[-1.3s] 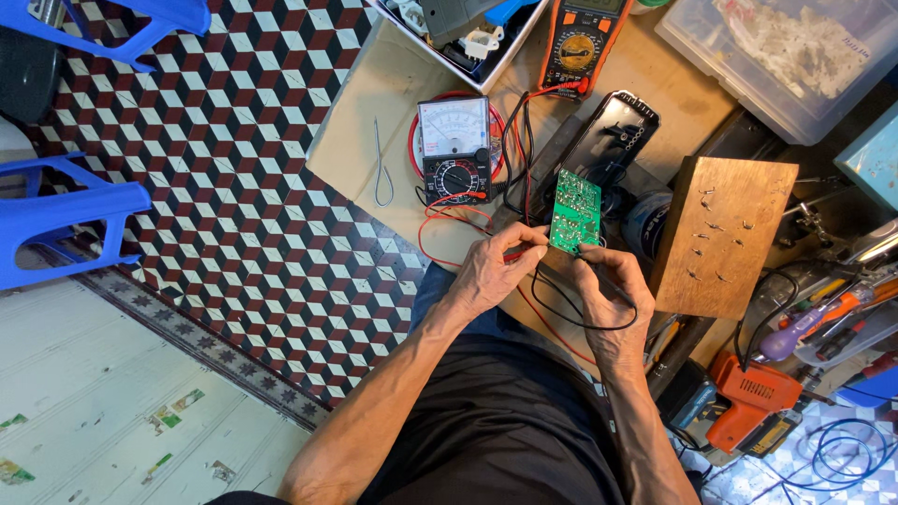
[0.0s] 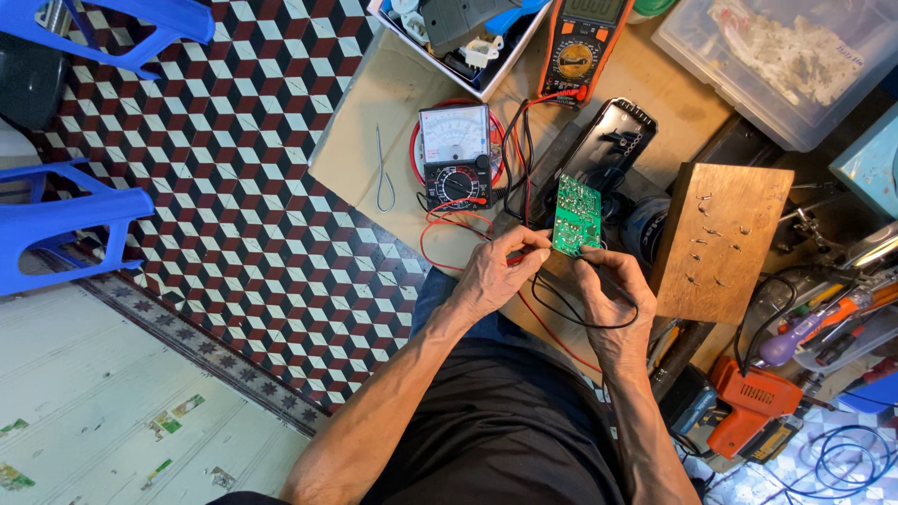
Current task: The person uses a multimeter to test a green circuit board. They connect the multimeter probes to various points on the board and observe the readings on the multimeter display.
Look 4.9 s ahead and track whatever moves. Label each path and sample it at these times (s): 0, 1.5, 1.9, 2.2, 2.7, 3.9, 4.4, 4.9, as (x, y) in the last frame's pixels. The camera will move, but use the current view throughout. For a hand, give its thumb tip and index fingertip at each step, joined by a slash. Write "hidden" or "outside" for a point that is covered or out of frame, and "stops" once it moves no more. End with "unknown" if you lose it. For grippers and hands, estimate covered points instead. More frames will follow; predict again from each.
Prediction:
black multimeter probe: (599, 272) (599, 258) (600, 257) stops
left hand: (544, 254)/(542, 244) (545, 243)/(544, 234) (545, 242)/(544, 233) (545, 241)/(544, 232) stops
right hand: (581, 267)/(587, 257) (583, 257)/(589, 248) (583, 255)/(588, 245) (583, 254)/(588, 246) (584, 253)/(589, 243) stops

